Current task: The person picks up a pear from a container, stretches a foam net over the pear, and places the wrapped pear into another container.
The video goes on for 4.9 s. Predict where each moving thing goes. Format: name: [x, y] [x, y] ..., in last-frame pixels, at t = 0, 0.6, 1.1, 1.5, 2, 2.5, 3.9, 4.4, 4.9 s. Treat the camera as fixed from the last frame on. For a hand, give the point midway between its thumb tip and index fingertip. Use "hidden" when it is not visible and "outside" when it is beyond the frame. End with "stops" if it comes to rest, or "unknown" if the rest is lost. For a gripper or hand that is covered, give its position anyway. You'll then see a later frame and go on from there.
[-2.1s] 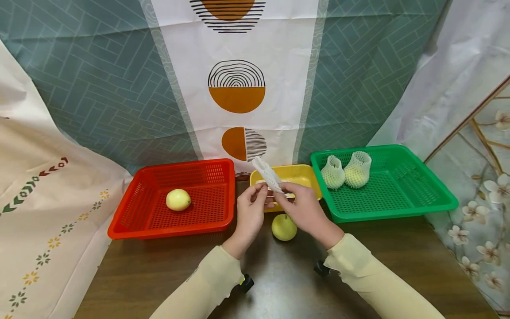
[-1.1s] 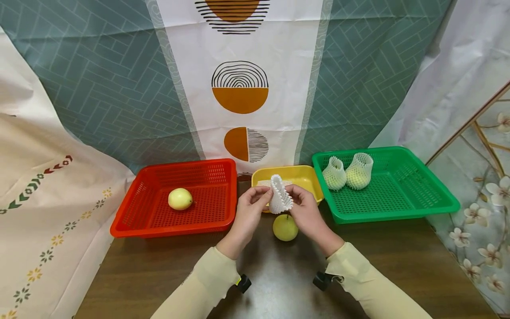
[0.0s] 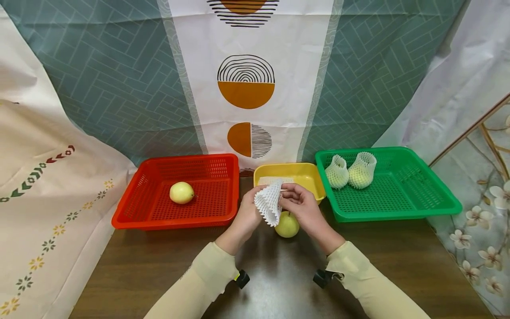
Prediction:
white foam net sleeve: [269, 203] [276, 211] [278, 198] [281, 195] [285, 209] [289, 215] stops
left hand: [273, 191] [273, 196] [268, 197] [269, 198] [273, 207] [275, 213] [270, 213] [281, 214] [283, 225]
right hand: [277, 194] [278, 197] [284, 194] [294, 188] [293, 200] [297, 214] [298, 216] [286, 219] [283, 225]

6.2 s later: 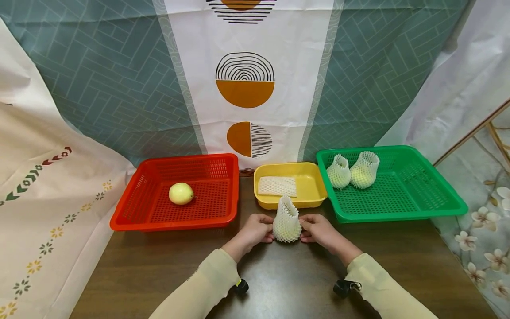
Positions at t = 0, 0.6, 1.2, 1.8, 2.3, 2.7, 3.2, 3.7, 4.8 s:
white foam net sleeve: [287, 222] [288, 224] [288, 225] [282, 216] [289, 193] [291, 193] [288, 188] [286, 186] [277, 179]
yellow-green pear: [287, 229] [287, 229] [287, 229] [282, 223] [289, 202] [290, 201] [289, 197] [287, 194] [277, 185]
left hand: [273, 225] [271, 229] [268, 225] [281, 220] [277, 197] [273, 194] [271, 198] [267, 189] [263, 185]
right hand: [297, 221] [300, 222] [299, 222] [287, 220] [285, 191] [284, 196] [282, 197] [280, 197] [283, 187]

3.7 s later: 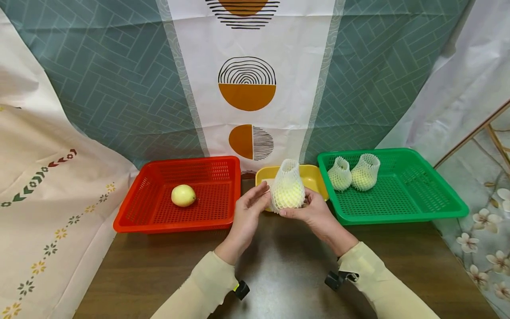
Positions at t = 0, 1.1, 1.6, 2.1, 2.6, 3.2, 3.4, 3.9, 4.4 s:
white foam net sleeve: [288, 187] [278, 181] [273, 176] [276, 178] [279, 178] [289, 181] [297, 179] [338, 163] [354, 171]
yellow-green pear: [288, 195] [278, 187] [273, 182] [275, 181] [278, 183] [286, 188] [295, 185] [334, 172] [352, 178]
left hand: [268, 190] [265, 186] [266, 182] [263, 183] [264, 182] [274, 186] [282, 185] [311, 191] [331, 200]
right hand: [282, 199] [285, 188] [283, 186] [284, 187] [286, 180] [286, 187] [295, 184] [334, 169] [351, 175]

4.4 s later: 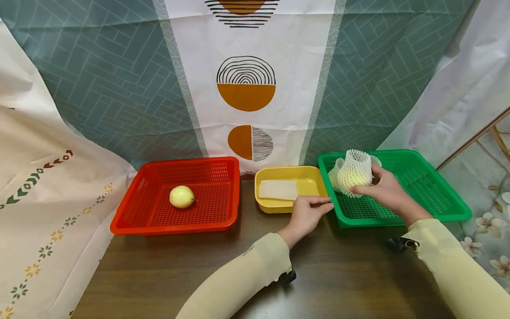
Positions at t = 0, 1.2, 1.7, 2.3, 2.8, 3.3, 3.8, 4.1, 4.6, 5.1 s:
white foam net sleeve: [355, 173] [351, 192] [347, 193] stops
yellow-green pear: [353, 180] [349, 197] stops
left hand: [331, 203] [336, 205] [336, 206] [336, 206] [333, 203] [313, 198] [280, 197] [263, 201] [240, 212] [175, 188]
right hand: [352, 177] [349, 197] [346, 200] [344, 200] [347, 184] [332, 179] [296, 197] [279, 204] [266, 211] [243, 193]

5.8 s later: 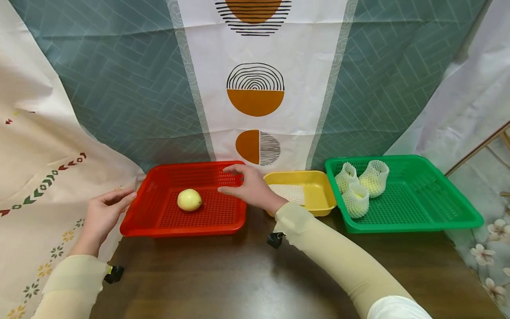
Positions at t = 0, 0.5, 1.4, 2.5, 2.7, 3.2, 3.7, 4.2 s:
yellow-green pear: [190, 200] [190, 200] [190, 200] hidden hidden hidden hidden [224, 190]
left hand: [129, 193] [126, 201] [126, 210] stops
right hand: [219, 179] [200, 177] [180, 188] [167, 209] [172, 210] [190, 210] [203, 212] [213, 194]

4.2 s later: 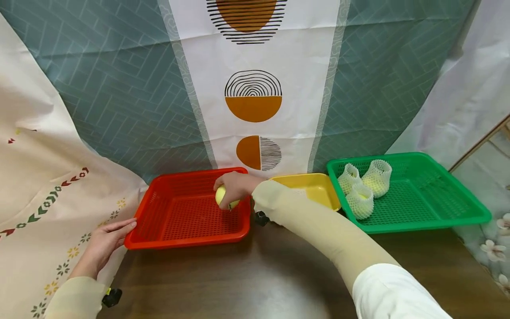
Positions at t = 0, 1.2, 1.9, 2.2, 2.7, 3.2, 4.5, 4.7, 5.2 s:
yellow-green pear: [226, 197] [288, 204] [290, 212] [288, 216] [285, 217] [290, 224] [305, 237] stops
left hand: [131, 222] [219, 195] [283, 213] [286, 216] [285, 218] [291, 226] [303, 241] stops
right hand: [216, 201] [276, 199] [282, 203] [281, 207] [285, 212] [288, 225] [302, 239] stops

